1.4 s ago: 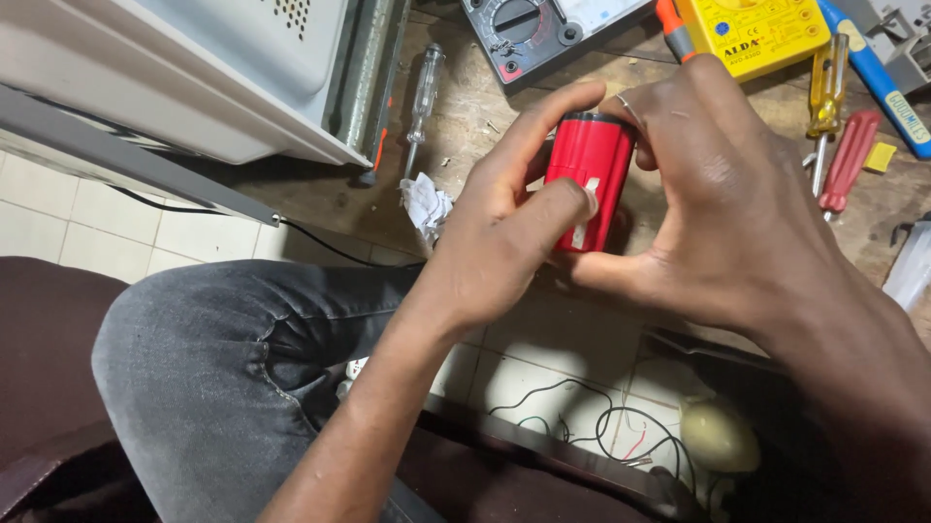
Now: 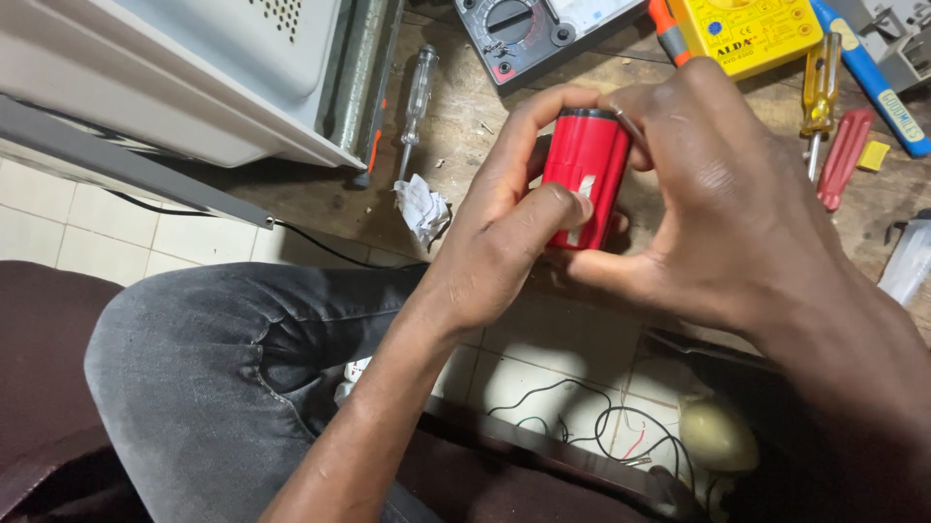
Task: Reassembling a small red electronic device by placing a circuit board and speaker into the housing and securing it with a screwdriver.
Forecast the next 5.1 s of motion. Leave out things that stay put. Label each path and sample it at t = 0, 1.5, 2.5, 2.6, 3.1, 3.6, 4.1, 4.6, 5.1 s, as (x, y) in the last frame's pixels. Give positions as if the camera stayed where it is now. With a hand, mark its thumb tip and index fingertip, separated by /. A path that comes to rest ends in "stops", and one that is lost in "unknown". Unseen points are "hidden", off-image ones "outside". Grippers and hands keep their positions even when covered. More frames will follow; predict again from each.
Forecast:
small red electronic device: (585, 177) (574, 162) (586, 193) (585, 192) (580, 193) (583, 185) (589, 185) (585, 183) (594, 184)
small orange and grey screwdriver: (630, 126) (664, 161) (671, 161) (668, 160) (646, 171) (668, 160) (659, 188) (663, 193) (659, 113)
left hand: (575, 212)/(601, 99) (581, 242)/(592, 72) (628, 267)/(616, 128) (629, 262)/(612, 121) (631, 263)/(606, 125) (618, 258)/(610, 116) (610, 257)/(612, 121) (613, 258)/(602, 113) (606, 263)/(638, 96)
right hand: (581, 251)/(611, 107) (630, 162)/(631, 157) (620, 192)/(624, 174) (614, 191)/(622, 172) (613, 194)/(617, 183) (617, 198)/(614, 161) (638, 219)/(629, 219) (628, 226)/(627, 231) (610, 140)/(604, 111)

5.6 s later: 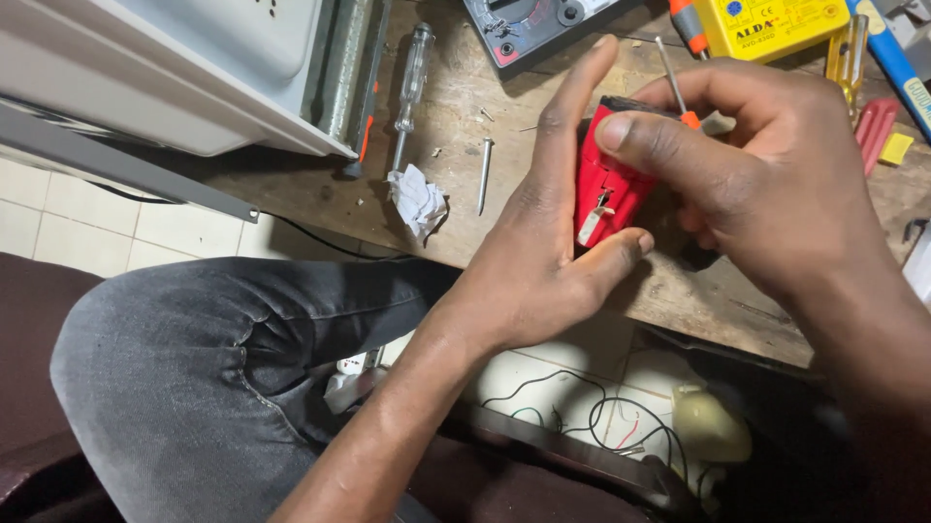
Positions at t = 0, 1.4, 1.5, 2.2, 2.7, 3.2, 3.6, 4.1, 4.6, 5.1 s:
small red electronic device: (617, 176) (607, 165) (607, 166) (623, 184) (599, 169) (604, 167) (605, 171) (597, 162) stops
small orange and grey screwdriver: (688, 118) (681, 127) (684, 129) (704, 124) (719, 158) (710, 146) (684, 148) (685, 151) (682, 163) (688, 160)
left hand: (634, 240)/(602, 46) (626, 232)/(622, 51) (620, 237)/(624, 57) (608, 247)/(641, 83) (620, 221)/(605, 88) (618, 216)/(609, 86) (616, 202)/(614, 90) (615, 213)/(602, 86) stops
right hand: (610, 126)/(627, 134) (593, 126)/(612, 139) (595, 121)/(618, 148) (619, 146)/(631, 119) (646, 205)/(649, 166) (634, 169)/(648, 165) (639, 186)/(655, 181) (622, 189)/(648, 168) (625, 195)/(642, 182) (612, 211)/(654, 196)

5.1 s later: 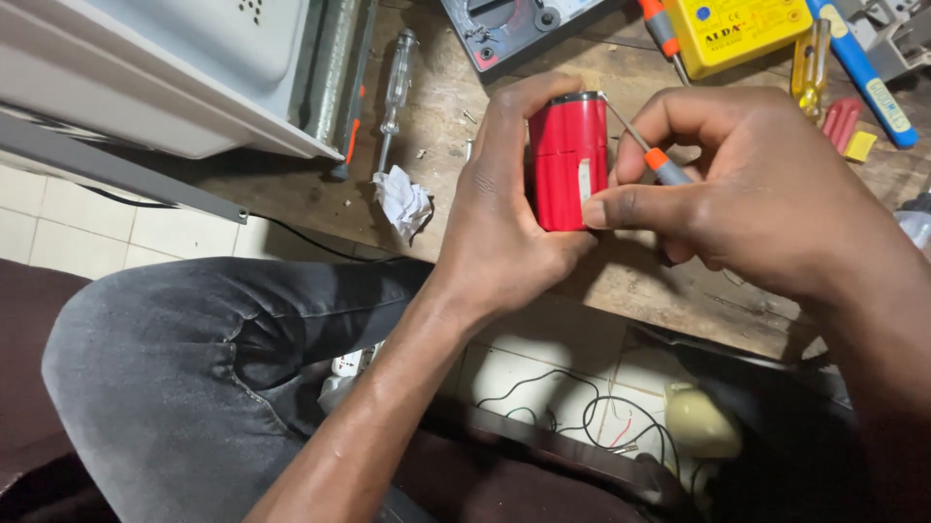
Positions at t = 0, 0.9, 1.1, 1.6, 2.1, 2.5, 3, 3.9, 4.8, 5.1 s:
small red electronic device: (570, 161) (575, 166) (581, 169) (576, 167) (579, 163) (619, 151) (602, 166) (619, 120) (596, 142) (579, 149)
small orange and grey screwdriver: (656, 158) (644, 176) (624, 187) (655, 159) (662, 88) (677, 89) (700, 199) (711, 122) (699, 153) (672, 175)
left hand: (590, 211)/(574, 88) (600, 213)/(578, 89) (584, 234)/(588, 94) (592, 206)/(579, 92) (640, 236)/(584, 85) (614, 230)/(585, 38) (620, 228)/(584, 89) (616, 231)/(562, 66) (597, 218)/(580, 63) (554, 211)/(545, 63)
right hand: (586, 208)/(626, 193) (619, 225)/(625, 199) (611, 231)/(638, 207) (598, 176)/(614, 158) (613, 103)/(630, 108) (620, 107)/(623, 118) (621, 94)/(606, 148) (576, 178)/(657, 85) (574, 215)/(596, 125) (554, 215)/(594, 101)

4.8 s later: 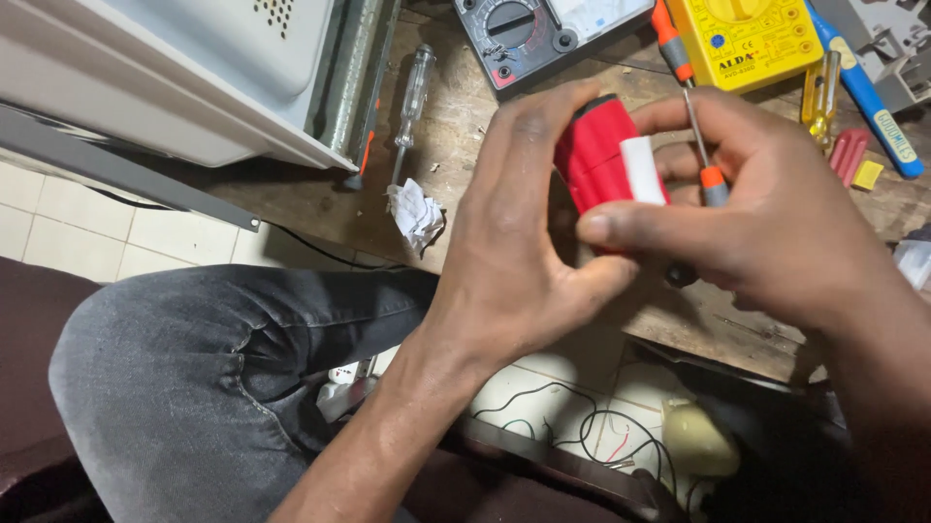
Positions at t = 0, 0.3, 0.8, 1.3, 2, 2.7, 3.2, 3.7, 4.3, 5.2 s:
small red electronic device: (611, 163) (593, 169) (589, 181) (588, 181) (594, 193) (596, 205) (593, 211) (610, 220) (577, 207) (579, 281)
small orange and grey screwdriver: (711, 177) (685, 198) (694, 203) (716, 203) (703, 196) (683, 206) (688, 216) (679, 182) hidden hidden
left hand: (611, 238)/(601, 87) (567, 228)/(564, 85) (597, 220)/(584, 96) (585, 257)/(585, 99) (614, 235)/(587, 122) (615, 232)/(585, 127) (610, 241)/(586, 137) (610, 243)/(609, 143) (604, 285)/(571, 115) (593, 398)/(568, 234)
right hand: (587, 233)/(609, 145) (566, 233)/(609, 122) (623, 198)/(629, 189) (619, 187)/(636, 221) (621, 203)/(611, 167) (612, 223)/(570, 172) (607, 233)/(569, 184) (627, 189)/(586, 187) (588, 310)/(587, 115) (569, 367)/(589, 208)

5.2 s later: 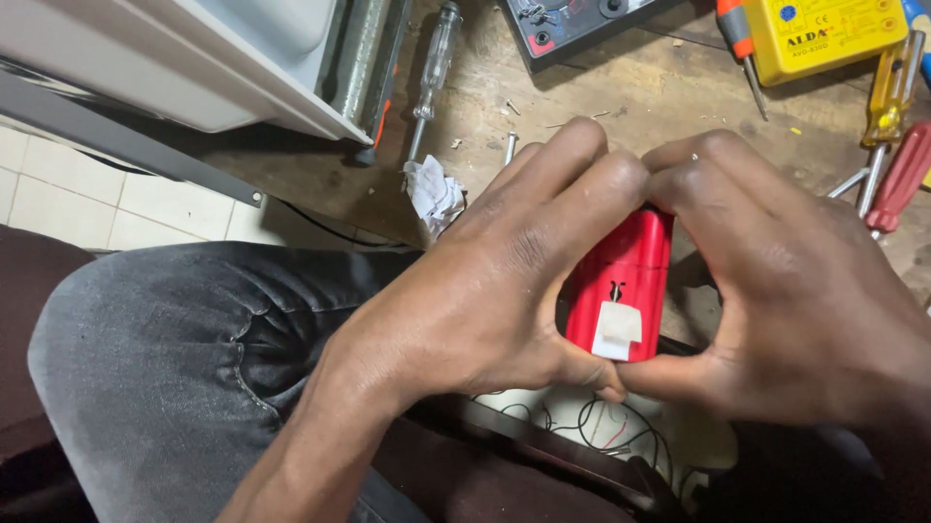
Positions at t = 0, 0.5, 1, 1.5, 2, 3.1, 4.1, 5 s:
small red electronic device: (621, 282) (618, 243) (616, 217) (622, 169) (624, 189) (689, 188) (664, 186) (641, 166)
small orange and grey screwdriver: hidden hidden hidden (739, 172) (689, 199) hidden (723, 189) (709, 217)
left hand: (631, 411)/(623, 231) (616, 381)/(638, 167) (582, 289)/(626, 134) (606, 232)/(615, 82) (663, 244)/(633, 106) (774, 317)/(685, 73) (616, 252)/(615, 123) (619, 236)/(647, 76)
right hand: (598, 371)/(633, 199) (594, 338)/(644, 160) (611, 280)/(641, 121) (717, 183)/(679, 126) (700, 209)/(670, 180) (757, 171)/(630, 169) (628, 219)/(674, 143) (667, 215)/(670, 192)

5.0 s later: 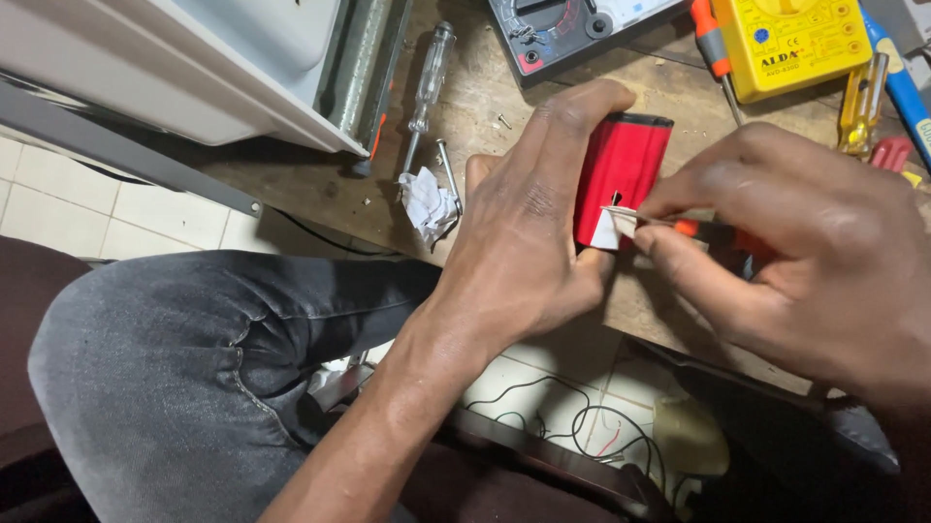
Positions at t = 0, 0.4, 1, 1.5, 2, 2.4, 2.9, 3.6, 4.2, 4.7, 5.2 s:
small red electronic device: (621, 180) (633, 192) (636, 185) (642, 192) (669, 218) (620, 187) (648, 180) (650, 189) (637, 188) (633, 190) (631, 181)
small orange and grey screwdriver: (685, 228) (717, 150) (722, 182) (721, 177) (742, 152) (740, 168) (768, 149) (748, 154) (724, 165) (709, 173) (733, 158)
left hand: (602, 245)/(624, 96) (628, 235)/(651, 112) (606, 245)/(646, 116) (625, 233)/(651, 119) (666, 295)/(671, 114) (660, 251)/(643, 95) (638, 243)/(655, 94) (654, 240)/(657, 111) (641, 252)/(637, 123) (635, 260)/(630, 127) (638, 238)/(647, 90)
right hand: (646, 226)/(649, 205) (683, 168)/(700, 126) (669, 204)/(684, 121) (630, 231)/(671, 132) (679, 141)/(683, 196) (695, 198)/(670, 139) (670, 194)/(717, 137) (666, 198)/(713, 135) (661, 217)/(694, 140) (665, 243)/(682, 149) (672, 199)/(706, 128)

